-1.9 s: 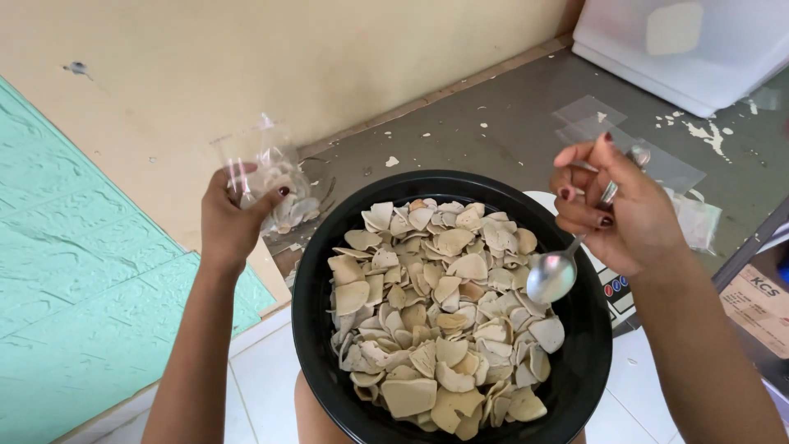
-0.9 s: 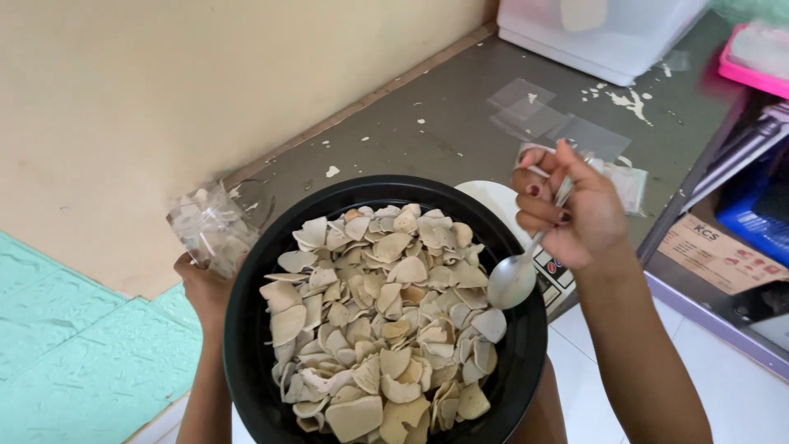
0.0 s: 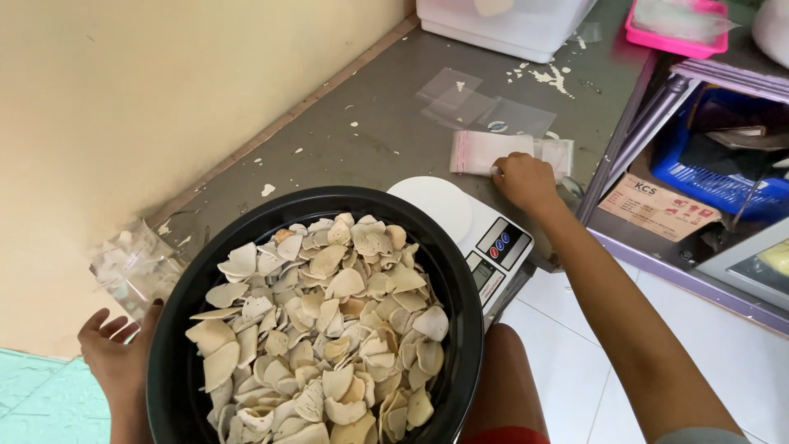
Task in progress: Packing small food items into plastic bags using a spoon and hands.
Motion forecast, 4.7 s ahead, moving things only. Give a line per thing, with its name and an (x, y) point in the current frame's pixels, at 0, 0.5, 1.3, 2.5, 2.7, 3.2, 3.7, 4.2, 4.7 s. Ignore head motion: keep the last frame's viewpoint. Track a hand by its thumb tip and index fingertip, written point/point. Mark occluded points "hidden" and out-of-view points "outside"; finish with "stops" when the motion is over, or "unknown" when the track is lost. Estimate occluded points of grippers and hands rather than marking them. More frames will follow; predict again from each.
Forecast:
metal spoon: hidden hidden (369, 200) (368, 154) (362, 172) (333, 194) (330, 174) (381, 183) (359, 150)
clear self-seal plastic bag: (496, 153) (456, 128) (268, 173) (290, 248) (291, 249) (283, 246) (279, 205) (183, 176) (249, 196)
left hand: (155, 302)/(107, 312) (71, 278)/(23, 269) (260, 184)/(247, 165) (272, 256)/(286, 215) (276, 256)/(286, 214) (289, 254)/(289, 216) (278, 224)/(274, 203) (164, 185)/(152, 186) (249, 198)/(238, 191)
right hand: (499, 172)/(501, 173) (481, 137)/(482, 140) (356, 97)/(319, 130) (436, 105)/(412, 132) (414, 108)/(397, 140) (356, 143)/(355, 166) (371, 132)/(363, 148) (519, 184)/(471, 203) (427, 89)/(396, 123)

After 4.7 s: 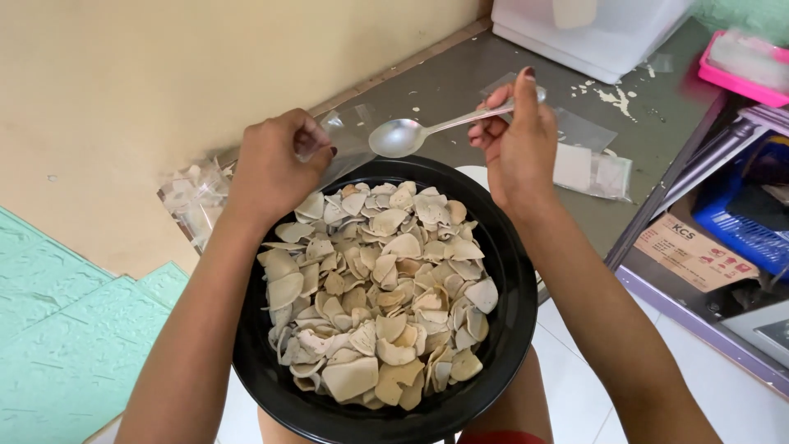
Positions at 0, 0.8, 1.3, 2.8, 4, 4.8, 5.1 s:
metal spoon: (450, 123) (441, 154) (417, 162) (427, 184) (421, 200) (412, 152) (472, 126)
clear self-seal plastic bag: (333, 150) (371, 185) (375, 206) (355, 206) (349, 218) (358, 212) (355, 195)
left hand: (332, 153)/(324, 144) (361, 187)/(349, 175) (377, 202)/(387, 172) (350, 186)/(348, 188) (352, 191)/(344, 194) (361, 188)/(364, 188) (346, 176)/(346, 172)
right hand: (533, 74)/(493, 104) (489, 92)/(467, 129) (454, 101)/(437, 132) (438, 116)/(431, 147) (426, 134)/(423, 160) (456, 105)/(438, 125) (553, 92)/(523, 102)

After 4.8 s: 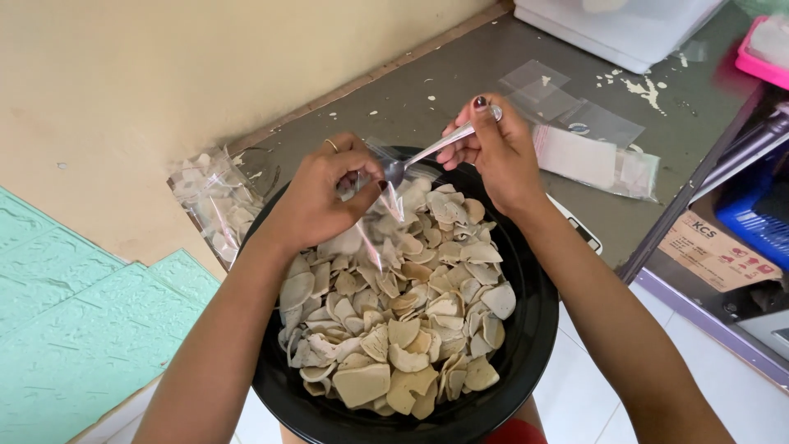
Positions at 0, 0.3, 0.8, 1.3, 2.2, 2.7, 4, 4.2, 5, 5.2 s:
metal spoon: (432, 149) (496, 122) (434, 194) (423, 204) (438, 189) (455, 140) (439, 165) (440, 165) (448, 184) (447, 182)
clear self-seal plastic bag: (374, 212) (370, 194) (364, 178) (364, 177) (356, 182) (361, 209) (355, 173) stops
left hand: (377, 187)/(380, 187) (362, 173)/(361, 170) (348, 160)/(348, 163) (350, 159)/(348, 164) (347, 161)/(347, 163) (375, 182)/(373, 180) (348, 157)/(348, 159) stops
right hand: (482, 100)/(461, 120) (589, 87)/(554, 97) (450, 125)/(440, 152) (429, 152)/(424, 173) (452, 126)/(445, 142) (513, 89)/(494, 111) (464, 107)/(451, 133) (470, 105)/(456, 133) (473, 107)/(464, 143) (467, 107)/(462, 145)

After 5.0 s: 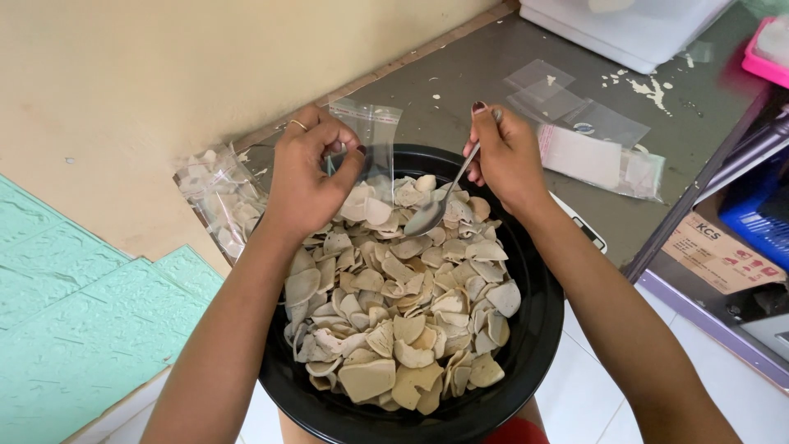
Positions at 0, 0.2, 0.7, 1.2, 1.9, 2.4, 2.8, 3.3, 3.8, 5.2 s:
metal spoon: (455, 181) (453, 180) (421, 186) (401, 188) (424, 194) (454, 183) (473, 139) (443, 158) (425, 178) (441, 185)
clear self-seal plastic bag: (364, 168) (364, 166) (362, 161) (355, 154) (353, 152) (353, 177) (368, 213) (383, 223) (394, 220) (368, 168)
left hand: (358, 151)/(356, 153) (357, 150)/(355, 153) (353, 145)/(353, 148) (348, 138)/(345, 142) (342, 136)/(340, 141) (351, 153)/(346, 158) (372, 178)/(376, 179) (397, 193)/(400, 188) (405, 190)/(407, 182) (371, 155)/(371, 154)
right hand: (481, 105)/(471, 140) (474, 104)/(469, 142) (439, 151)/(432, 164) (430, 162)/(419, 155) (447, 154)/(450, 141) (471, 126)/(475, 121) (534, 92)/(529, 99) (478, 105)/(472, 113) (430, 149)/(433, 149) (465, 113)/(449, 139)

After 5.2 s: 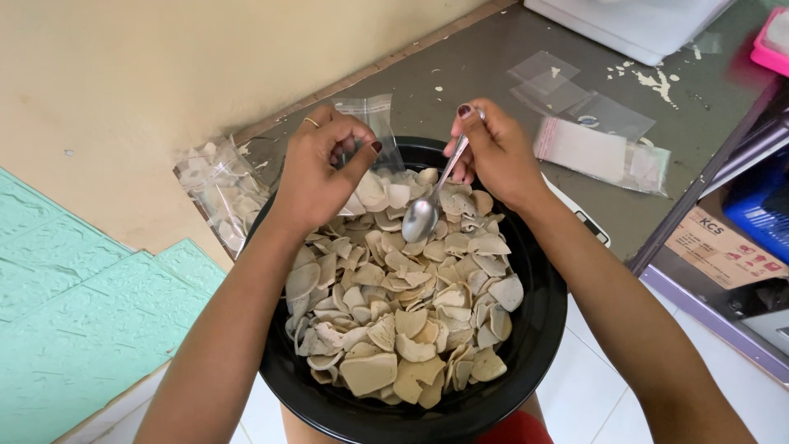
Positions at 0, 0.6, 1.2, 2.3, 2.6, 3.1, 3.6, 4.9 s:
metal spoon: (444, 178) (420, 176) (421, 175) (432, 177) (440, 185) (426, 208) (421, 214) (431, 198)
right hand: (469, 105)/(453, 131) (457, 122)/(436, 137) (468, 111)/(448, 127) (461, 108)/(445, 131) (466, 107)/(450, 133) (434, 144)/(427, 165) (438, 157)/(425, 159) (455, 128)/(447, 124)

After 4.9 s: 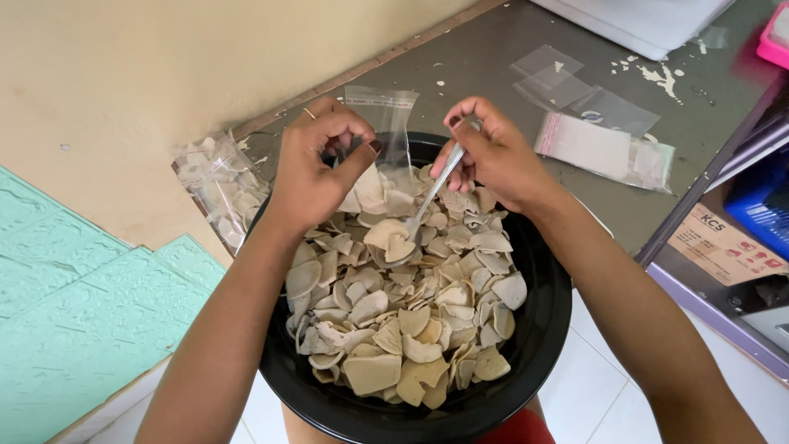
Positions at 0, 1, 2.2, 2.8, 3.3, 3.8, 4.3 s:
metal spoon: (432, 194) (458, 118) (467, 166) (453, 153) (454, 121) (419, 156) (439, 150)
clear self-seal plastic bag: (376, 154) (381, 184) (385, 177) (369, 146) (352, 128) stops
left hand: (374, 145)/(372, 147) (386, 172)/(392, 171) (380, 161)/(382, 156) (366, 139)/(364, 139) (347, 115)/(348, 115) stops
right hand: (456, 122)/(448, 118) (541, 71)/(515, 91) (506, 82)/(478, 117) (489, 97)/(462, 127) (493, 92)/(472, 103) (438, 134)/(420, 147) (489, 89)/(468, 112)

